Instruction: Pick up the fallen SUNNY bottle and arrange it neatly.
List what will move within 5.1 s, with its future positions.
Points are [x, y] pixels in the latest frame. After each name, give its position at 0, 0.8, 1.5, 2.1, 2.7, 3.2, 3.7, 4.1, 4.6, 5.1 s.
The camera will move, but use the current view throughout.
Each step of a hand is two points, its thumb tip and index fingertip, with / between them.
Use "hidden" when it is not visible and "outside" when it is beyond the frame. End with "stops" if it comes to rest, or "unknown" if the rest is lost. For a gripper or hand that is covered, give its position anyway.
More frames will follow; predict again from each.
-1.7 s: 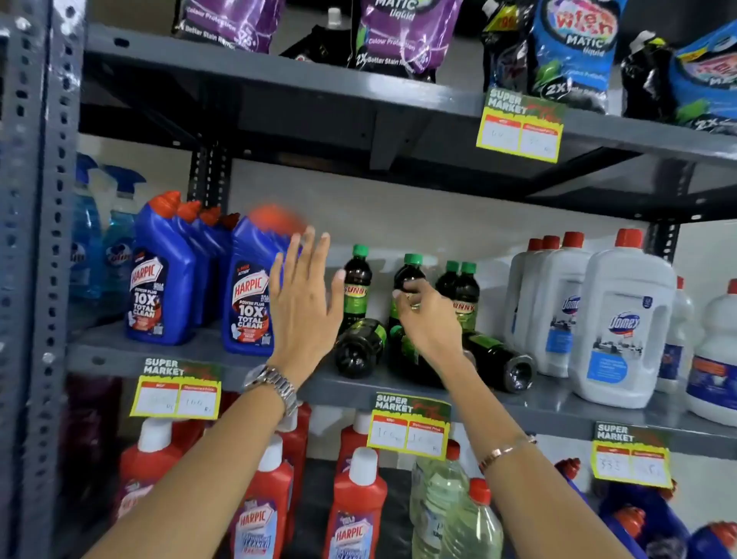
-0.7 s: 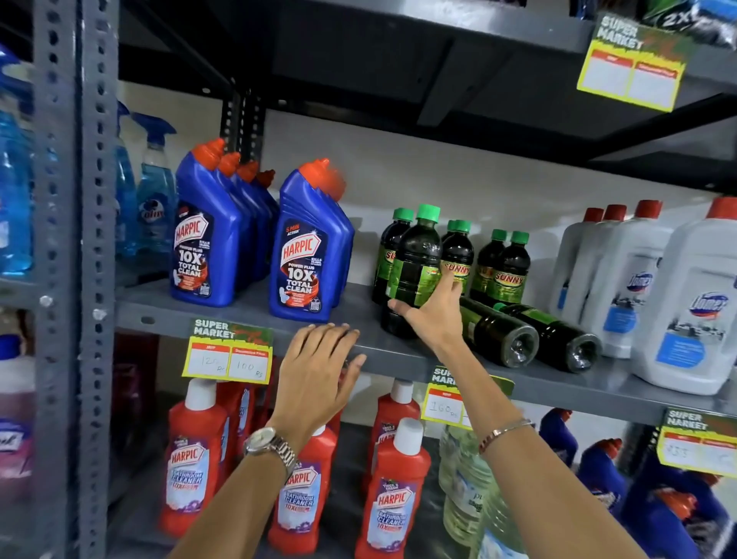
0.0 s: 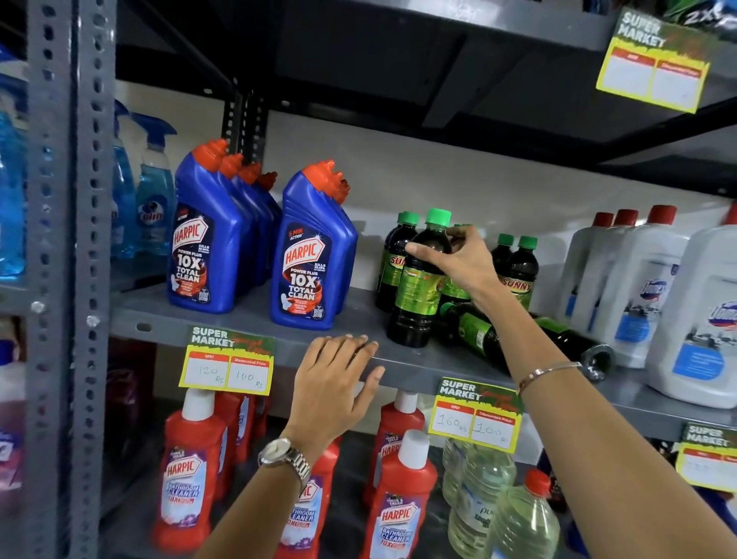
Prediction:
dark SUNNY bottle with green cap: [472, 330] [472, 330] [501, 341] [524, 300] [524, 303] [521, 302] [518, 303] stops
left hand: [377, 364]/[369, 347] [376, 366]/[368, 349] [394, 367]/[384, 349] [462, 377]/[447, 364] [463, 379]/[451, 365] [462, 380]/[449, 365] [459, 381]/[449, 365] [461, 383]/[448, 367] [464, 380]/[449, 365] [536, 403]/[528, 380]
right hand: [409, 243]/[447, 229] [421, 245]/[430, 231] [457, 306]/[482, 292] [490, 295]/[527, 268] [530, 258]/[552, 237] [520, 252]/[524, 241] [519, 266]/[524, 243] [511, 271]/[519, 249] [522, 269]/[519, 256] [547, 323]/[564, 315]

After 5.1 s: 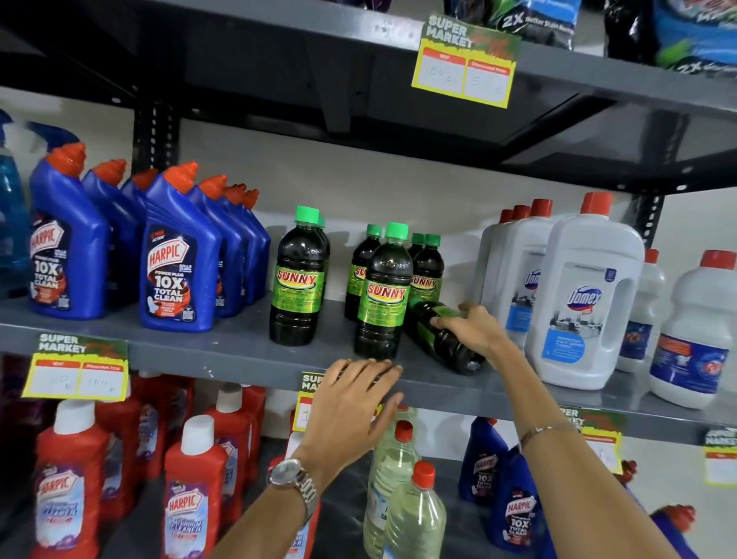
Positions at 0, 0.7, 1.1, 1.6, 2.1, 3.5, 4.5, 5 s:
dark SUNNY bottle with green cap: [385, 294] [385, 294] [385, 294] [385, 294] [385, 294] [372, 288] [374, 290] [361, 287]
dark SUNNY bottle with green cap: [443, 335] [464, 306] [465, 308] [460, 306] [461, 306] [447, 298] stops
left hand: [399, 393]/[398, 371] [401, 391]/[396, 370] [400, 392]/[397, 371] [400, 393]/[397, 371] [402, 392]/[397, 371] [388, 348]/[353, 309] [319, 324]/[285, 286] [302, 335]/[269, 283]
right hand: [431, 316]/[458, 308] [444, 321]/[483, 302] [489, 268]/[501, 249] [463, 267]/[476, 251] [457, 269]/[470, 258] [420, 349]/[427, 327] [339, 332]/[386, 314] [329, 332]/[365, 308]

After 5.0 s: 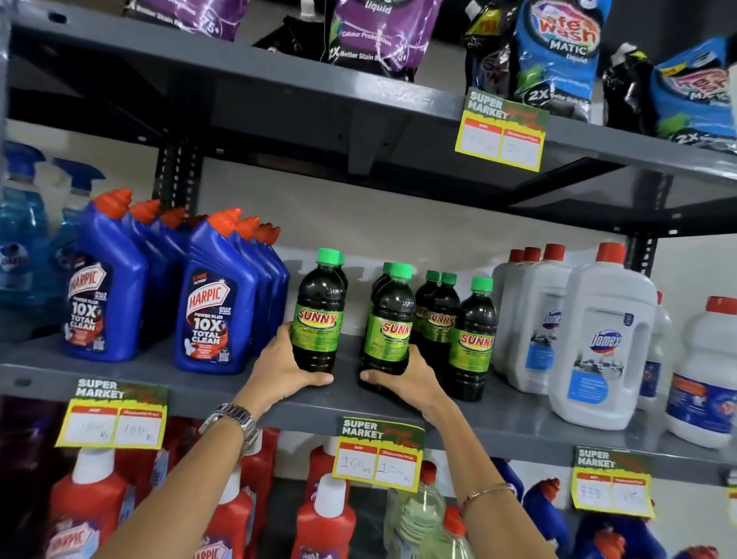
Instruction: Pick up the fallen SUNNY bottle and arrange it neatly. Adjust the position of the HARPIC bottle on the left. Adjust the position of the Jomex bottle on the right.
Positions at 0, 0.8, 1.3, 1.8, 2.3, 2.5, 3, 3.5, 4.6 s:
blue HARPIC bottle: [215, 300] [215, 300] [215, 300] [228, 300] [239, 303] [240, 301] [217, 292] [217, 292] hidden
left hand: [334, 377]/[298, 323] [334, 378]/[301, 327] [318, 368]/[277, 302] [149, 336]/[52, 287] [135, 349]/[70, 311] [137, 346]/[55, 299] [330, 328]/[299, 284] [621, 417]/[559, 356] [606, 411]/[557, 349]
right hand: [361, 374]/[391, 348] [366, 373]/[396, 349] [379, 371]/[425, 346] [192, 359]/[247, 327] [199, 352]/[245, 328] [200, 354]/[245, 329] [433, 364]/[451, 347] [678, 425]/outside [682, 420]/[728, 412]

